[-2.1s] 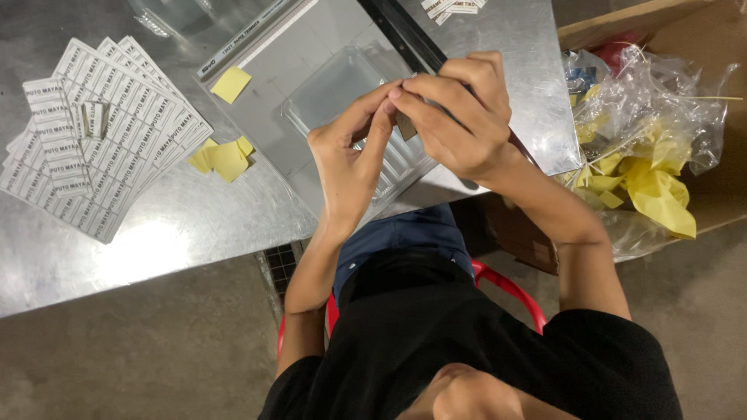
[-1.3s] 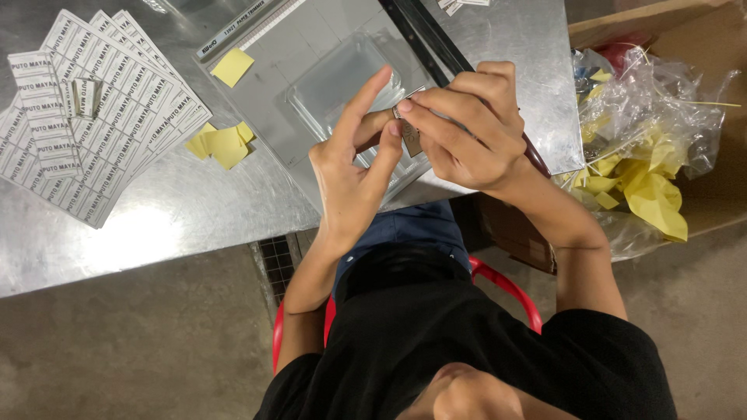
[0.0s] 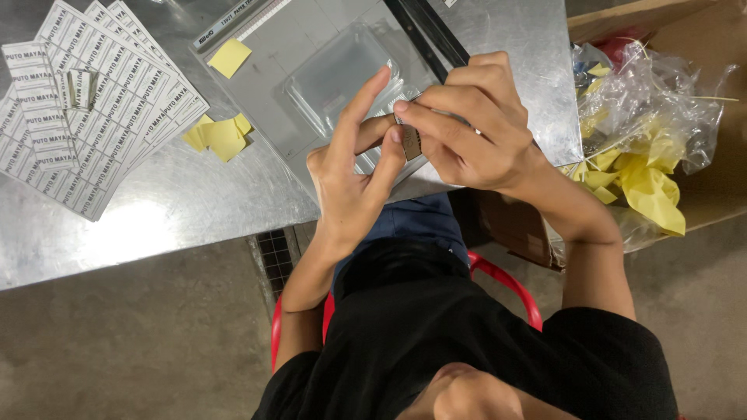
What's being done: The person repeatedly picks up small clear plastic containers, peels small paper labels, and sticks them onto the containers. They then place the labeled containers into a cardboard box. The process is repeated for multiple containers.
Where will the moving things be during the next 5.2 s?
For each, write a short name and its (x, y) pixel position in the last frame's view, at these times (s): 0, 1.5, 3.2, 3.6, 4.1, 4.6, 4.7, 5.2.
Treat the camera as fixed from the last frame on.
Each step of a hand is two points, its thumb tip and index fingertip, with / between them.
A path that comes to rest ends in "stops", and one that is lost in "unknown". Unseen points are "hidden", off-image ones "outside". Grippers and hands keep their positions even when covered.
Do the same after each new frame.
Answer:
clear plastic clamshell container: (360, 107) (360, 107) (371, 116) (373, 112) (372, 110) (381, 114) (380, 112) (378, 131)
white Sesame Tikoy label: (409, 135) hidden (346, 80) (345, 78) (350, 84) (359, 95) (359, 94) (353, 114)
left hand: (397, 127)/(378, 78) (322, 140)/(314, 135) (327, 81)/(306, 64) (310, 81)/(295, 63) (327, 80)/(309, 63) (351, 14)/(361, 28) (347, 18)/(356, 37) (370, 15)/(359, 46)
right hand: (422, 112)/(401, 107) (382, 93)/(391, 93) (352, 59)/(375, 51) (354, 49)/(378, 42) (360, 69)/(371, 14) (375, 77)/(387, 17) (374, 77)/(388, 17) (369, 90)/(382, 32)

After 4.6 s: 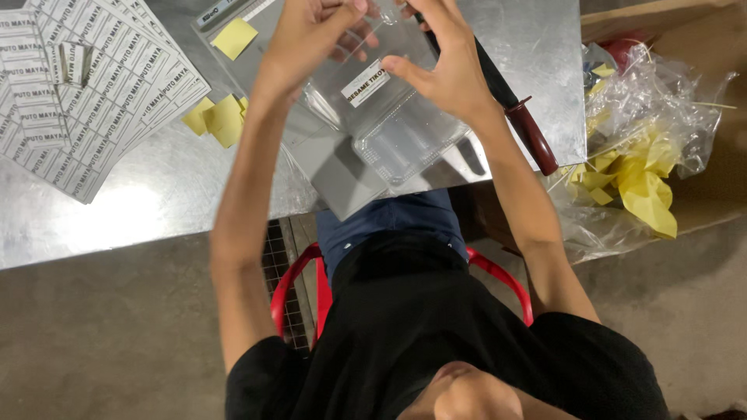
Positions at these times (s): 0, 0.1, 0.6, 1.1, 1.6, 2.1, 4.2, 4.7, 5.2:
clear plastic clamshell container: (388, 105) (388, 103) (383, 123) (381, 131) (389, 111) hidden hidden hidden hidden
clear plastic clamshell container: hidden hidden hidden hidden hidden (392, 131) (372, 126) stops
white Sesame Tikoy label: (366, 84) (367, 83) (359, 104) (362, 108) hidden hidden hidden hidden hidden
white Sesame Tikoy label: hidden hidden hidden hidden hidden hidden (429, 16) (399, 94) (390, 109)
left hand: outside/(372, 13) (359, 1)/(367, 22) outside/(369, 32) (387, 16)/(380, 37) (356, 11)/(354, 35) (399, 39)/(380, 13) (382, 57)/(372, 3) (389, 81)/(390, 59) (377, 84)/(376, 63)
right hand: (384, 66)/(400, 2) (383, 66)/(403, 3) (377, 79)/(393, 18) (389, 24)/(392, 27) outside outside (446, 4)/outside (408, 59)/(400, 51) (380, 81)/(387, 72)

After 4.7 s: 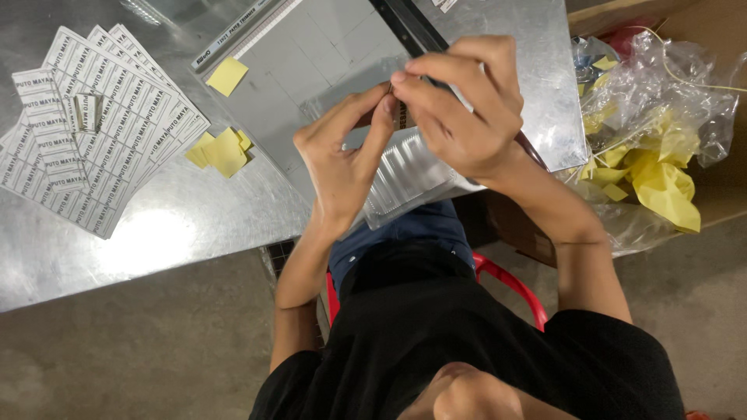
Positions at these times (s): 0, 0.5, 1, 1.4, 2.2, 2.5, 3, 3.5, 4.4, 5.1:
white Sesame Tikoy label: (399, 112) (392, 128) (384, 133) (375, 132) (374, 137) (383, 155) (393, 96) (362, 90) (358, 97) (356, 102)
yellow label backing paper: hidden hidden hidden hidden hidden hidden (332, 110) (223, 157) (220, 145) (220, 145)
left hand: (390, 101)/(389, 80) (379, 104)/(375, 85) (369, 111)/(368, 91) (361, 114)/(359, 93) (352, 116)/(354, 93) (373, 123)/(366, 113) (302, 113)/(295, 112) (209, 153)/(206, 153) (343, 101)/(325, 73) (342, 108)/(323, 81)
right hand: (406, 79)/(397, 74) (381, 102)/(386, 93) (377, 113)/(377, 102) (369, 137)/(368, 102) (374, 109)/(383, 102) (369, 127)/(381, 113) (427, 83)/(432, 79) (371, 81)/(379, 74) (363, 84)/(375, 84) (360, 89)/(367, 71)

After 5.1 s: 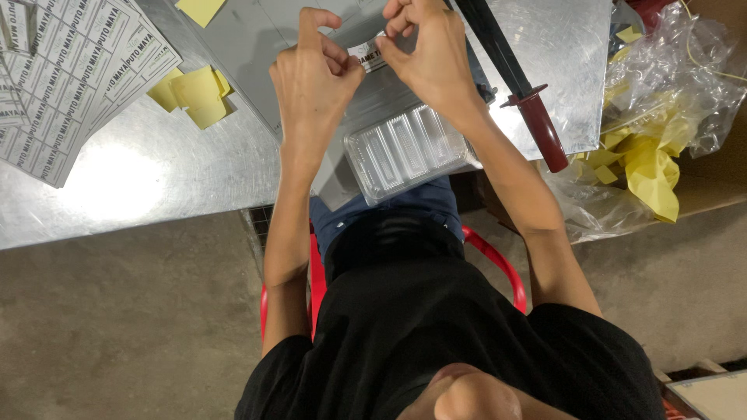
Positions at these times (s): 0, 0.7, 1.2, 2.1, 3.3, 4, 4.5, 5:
clear plastic clamshell container: (391, 111) (384, 101) (388, 103) (388, 81) outside outside stops
white Sesame Tikoy label: (370, 55) (362, 43) (367, 51) (364, 54) hidden outside stops
left hand: (351, 59)/(332, 23) (354, 41)/(319, 22) (351, 62)/(327, 19) (321, 55)/(268, 12) (255, 81)/(253, 55) (302, 126)/(256, 97) (314, 121)/(277, 80) (298, 125)/(280, 77)
right hand: (376, 37)/(388, 16) (374, 34)/outside (374, 18)/outside (374, 28)/outside outside unknown

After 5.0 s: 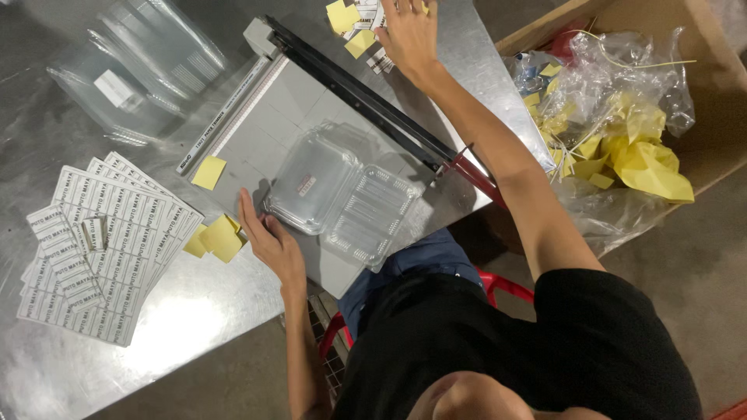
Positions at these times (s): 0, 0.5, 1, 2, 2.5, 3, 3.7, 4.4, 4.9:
white Sesame Tikoy label: hidden (351, 84) (383, 144) (395, 154) (393, 160) (386, 158) (378, 166) (331, 144) (309, 134)
yellow label backing paper: hidden hidden hidden hidden hidden hidden hidden (289, 162) (214, 212)
left hand: (269, 219)/(245, 190) (310, 165)/(287, 132) (374, 136)/(369, 123) (382, 146)/(377, 130) (380, 150)/(374, 134) (373, 154)/(369, 135) (366, 160)/(369, 141) (270, 181)/(261, 176) (224, 191)/(195, 183)
right hand: (376, 28)/outside (354, 65)/(352, 53) (386, 121)/(379, 121) (390, 139)/(379, 128) (383, 145)/(372, 139) (377, 145)/(375, 141) (380, 152)/(378, 146) (348, 119)/(357, 113) (314, 122)/(317, 113)

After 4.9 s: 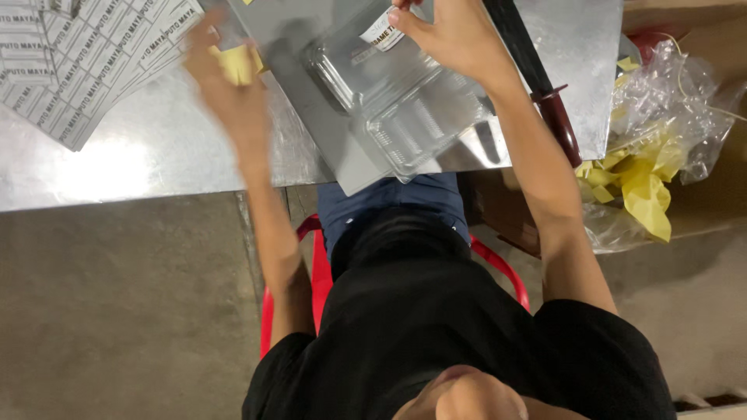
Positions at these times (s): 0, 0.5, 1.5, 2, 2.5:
clear plastic clamshell container: (394, 91) (394, 91) (407, 98) (404, 102) (410, 94)
white Sesame Tikoy label: (383, 31) (388, 43) (381, 50) (379, 56) (393, 54)
left hand: (251, 50)/(218, 21) (381, 43)/(353, 10) (384, 68)/(356, 26) (364, 52)/(347, 29) (374, 69)/(333, 30)
right hand: (396, 19)/(405, 9) (396, 30)/(401, 17) (380, 60)/(399, 26) unknown

